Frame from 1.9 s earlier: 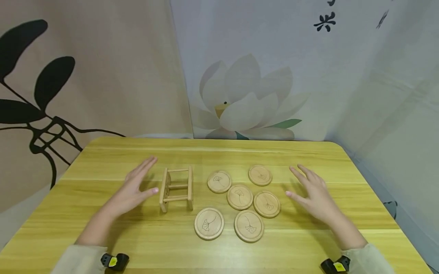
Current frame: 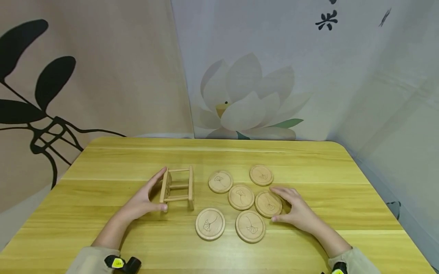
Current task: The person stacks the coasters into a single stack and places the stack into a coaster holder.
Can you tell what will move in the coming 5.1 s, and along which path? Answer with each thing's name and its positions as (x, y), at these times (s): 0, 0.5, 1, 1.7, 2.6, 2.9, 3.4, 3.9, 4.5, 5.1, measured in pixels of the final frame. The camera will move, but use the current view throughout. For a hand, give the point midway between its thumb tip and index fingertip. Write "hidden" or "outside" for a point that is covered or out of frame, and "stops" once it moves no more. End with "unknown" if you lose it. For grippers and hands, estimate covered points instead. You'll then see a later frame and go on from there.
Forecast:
round wooden coaster: (268, 204) (268, 203) (268, 204) (269, 202) (263, 211) (259, 216) (254, 222) stops
right hand: (266, 203) (265, 204) (265, 205) (266, 203) (259, 212) (256, 216) (251, 223) stops

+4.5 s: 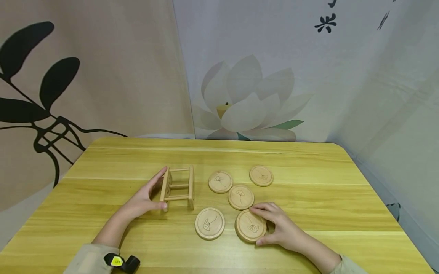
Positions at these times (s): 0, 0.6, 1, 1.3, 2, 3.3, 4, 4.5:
right hand: (248, 226) (248, 225) (253, 214) (259, 203) (266, 185) (259, 176) stops

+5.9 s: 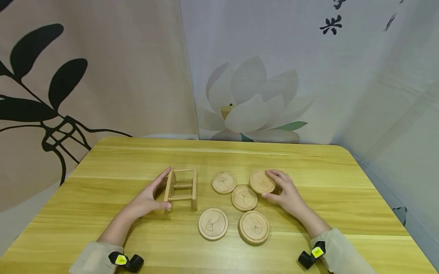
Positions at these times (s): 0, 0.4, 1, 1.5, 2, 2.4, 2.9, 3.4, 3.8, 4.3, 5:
round wooden coaster: (262, 182) (262, 187) (260, 196) (258, 205) (256, 215) (256, 219) (256, 223) (255, 225) (255, 225) (255, 225) (261, 215)
right hand: (259, 182) (259, 188) (257, 197) (256, 206) (254, 216) (253, 220) (253, 223) (252, 224) (252, 225) (253, 225) (238, 221)

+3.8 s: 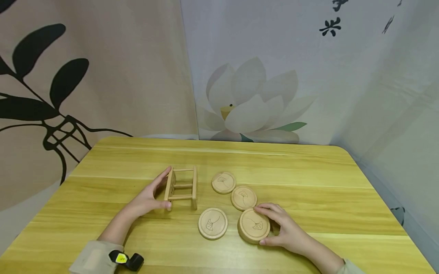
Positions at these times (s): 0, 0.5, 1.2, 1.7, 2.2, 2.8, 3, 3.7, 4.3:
round wooden coaster: (254, 225) (254, 225) (260, 215) stops
right hand: (251, 224) (252, 224) (238, 221) (221, 223) (210, 227) (206, 225) stops

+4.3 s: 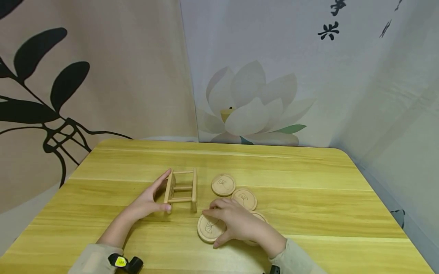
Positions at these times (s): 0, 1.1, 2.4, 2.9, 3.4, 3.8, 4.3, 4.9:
round wooden coaster: (212, 227) (219, 219) (250, 219) (255, 223) (257, 225) stops
right hand: (204, 228) (211, 221) (241, 221) (246, 224) (248, 226) stops

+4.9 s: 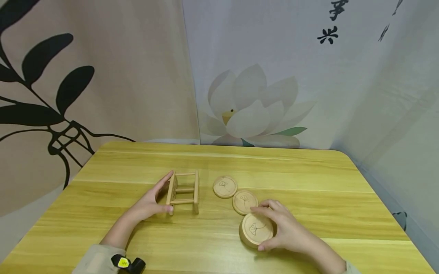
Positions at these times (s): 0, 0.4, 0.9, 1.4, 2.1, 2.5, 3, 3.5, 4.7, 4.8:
right hand: (250, 228) (253, 214) (257, 197) (253, 196) (247, 198) (246, 200) (246, 201) (246, 202) (250, 195) (250, 195)

